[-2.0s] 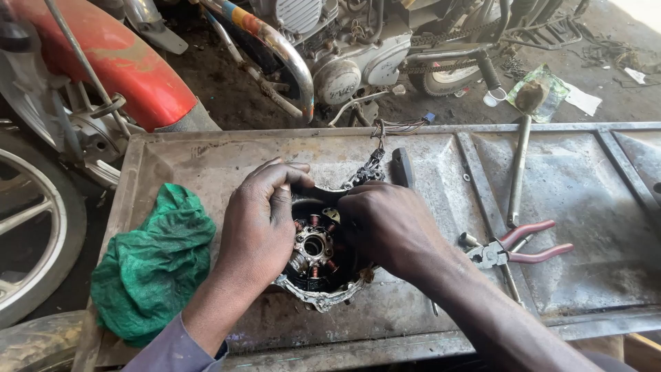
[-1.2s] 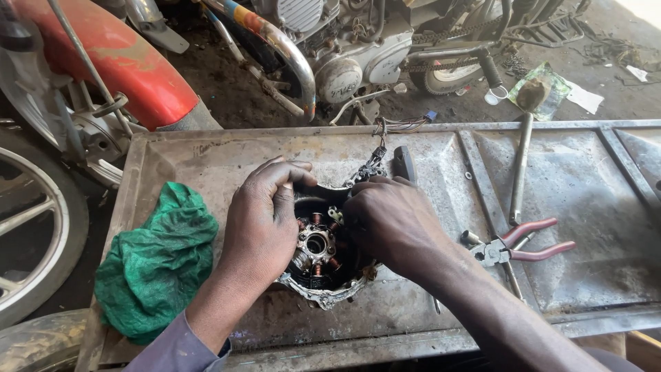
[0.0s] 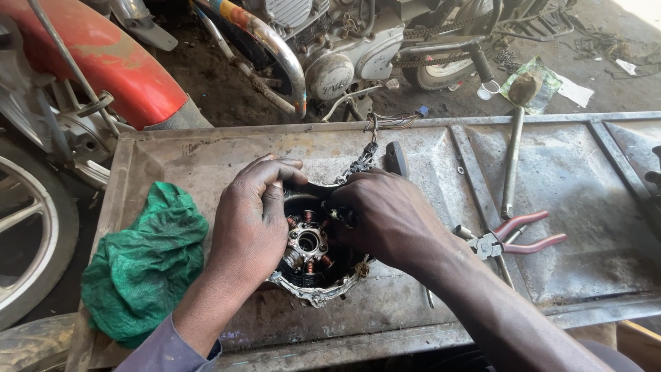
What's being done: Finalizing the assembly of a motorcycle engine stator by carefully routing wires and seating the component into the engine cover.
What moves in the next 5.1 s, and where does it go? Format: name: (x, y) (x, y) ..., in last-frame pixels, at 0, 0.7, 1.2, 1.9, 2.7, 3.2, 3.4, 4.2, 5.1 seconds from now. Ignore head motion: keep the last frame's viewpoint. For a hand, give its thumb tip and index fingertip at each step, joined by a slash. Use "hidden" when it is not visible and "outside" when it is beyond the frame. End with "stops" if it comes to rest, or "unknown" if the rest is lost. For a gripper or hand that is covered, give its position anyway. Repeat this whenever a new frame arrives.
left hand: (275, 178)/(306, 185) (275, 177)/(306, 184) (274, 176)/(305, 183) (273, 178)/(306, 184) (276, 177)/(307, 185) (324, 211)/(338, 193) (328, 221)/(326, 207) (306, 184)/(313, 169) (313, 190)/(323, 179)
right hand: (339, 231)/(341, 223) (346, 224)/(337, 221) (348, 225)/(337, 218) (346, 226)/(343, 226) (352, 214)/(346, 214) (348, 192)/(341, 200) (341, 195)/(343, 192) (345, 220)/(333, 205) (332, 216)/(333, 208)

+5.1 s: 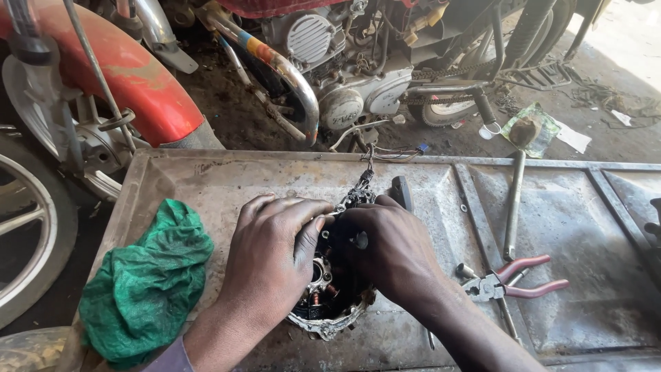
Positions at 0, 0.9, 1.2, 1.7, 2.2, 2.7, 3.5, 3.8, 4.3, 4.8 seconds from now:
small black pickup coil: (356, 239) (348, 236) (343, 237) (347, 237) (351, 237) (349, 239) hidden hidden hidden hidden
left hand: (322, 220)/(332, 210) (322, 234)/(329, 182) (321, 235)/(310, 164) (322, 232)/(307, 166) (316, 254)/(310, 168) (311, 253)/(312, 173) stops
right hand: (337, 246)/(339, 238) (360, 232)/(355, 219) (317, 258)/(324, 231) (319, 243)/(322, 238) (362, 216)/(361, 211) (362, 234)/(345, 224) (362, 252)/(341, 236) (361, 247)/(350, 240) (354, 242)/(354, 231) (350, 237)/(355, 231)

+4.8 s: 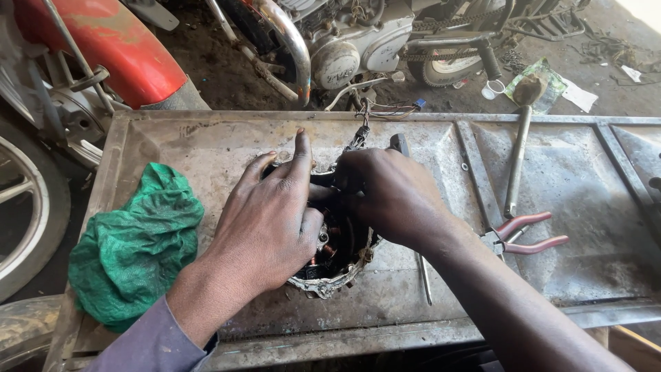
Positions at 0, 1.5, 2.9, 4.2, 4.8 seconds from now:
right hand: (345, 196)/(350, 190) (311, 196)/(341, 182) (348, 202)/(345, 184) stops

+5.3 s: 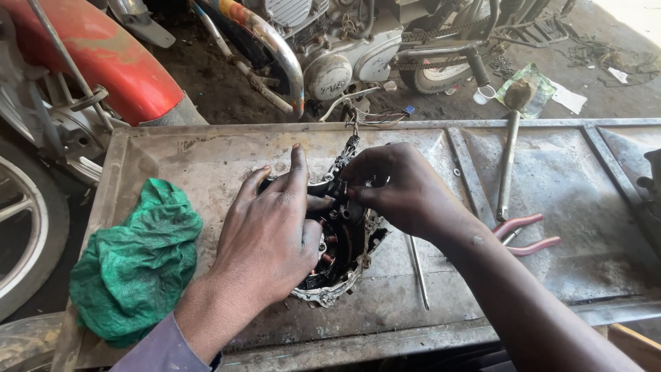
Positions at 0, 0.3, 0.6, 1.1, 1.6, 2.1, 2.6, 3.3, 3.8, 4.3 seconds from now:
left hand: (304, 223)/(300, 145) (304, 222)/(300, 145) (304, 222)/(298, 145) (306, 224)/(299, 144) (304, 225)/(300, 146) (306, 225)/(300, 146) (303, 224)/(297, 145) (305, 227)/(299, 148) (328, 202)/(328, 159) (313, 177)/(314, 172)
right hand: (352, 195)/(341, 185) (340, 196)/(334, 194) (346, 203)/(335, 201) (340, 206)/(329, 199) (348, 212)/(332, 209) (348, 209)/(333, 205) (339, 209)/(331, 203) (333, 213)/(357, 218) (325, 185)/(325, 195) (348, 158)/(327, 162)

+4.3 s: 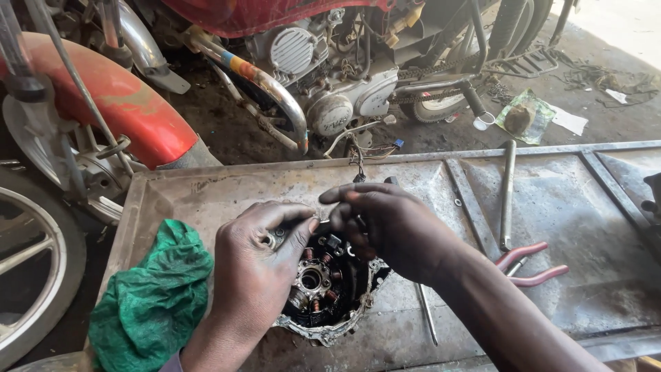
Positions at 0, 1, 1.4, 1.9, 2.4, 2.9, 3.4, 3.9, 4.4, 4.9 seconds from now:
small metal screw: (323, 221) (321, 211) (319, 210) (323, 213) (325, 214) (326, 222) (330, 231) (332, 235) hidden hidden
left hand: (313, 219)/(314, 215) (314, 215)/(320, 210) (313, 216)/(317, 212) (319, 221)/(320, 213) (321, 224)/(321, 221) (321, 228)/(327, 225) (325, 242)/(330, 234) (330, 244)/(329, 239) (308, 272)/(334, 265) (319, 277)/(336, 257)
right hand: (346, 198)/(326, 203) (322, 217)/(303, 193) (319, 219)/(300, 187) (327, 221)/(303, 180) (331, 221)/(325, 218) (333, 234)/(326, 224) (334, 240)/(328, 233) (336, 242)/(339, 245) (352, 243)/(347, 243) (351, 249)/(344, 244)

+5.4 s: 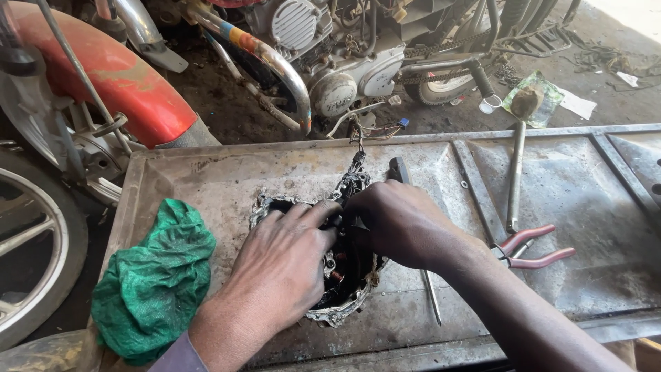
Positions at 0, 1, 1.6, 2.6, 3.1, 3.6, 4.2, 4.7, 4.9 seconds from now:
left hand: (309, 264)/(331, 244) (311, 253)/(331, 235) (310, 250)/(324, 257) (315, 255)/(325, 252) (312, 251)/(324, 253) (310, 254)/(326, 255) (314, 253)/(330, 245) (315, 251)/(328, 248) (317, 251)/(329, 250)
right hand: (354, 232)/(342, 224) (344, 233)/(354, 232) (347, 237)/(356, 231) (353, 234)/(353, 232) (350, 227)/(345, 224) (344, 233)/(343, 226) (343, 241)/(349, 238) (346, 238)/(351, 241) (349, 240)/(354, 242)

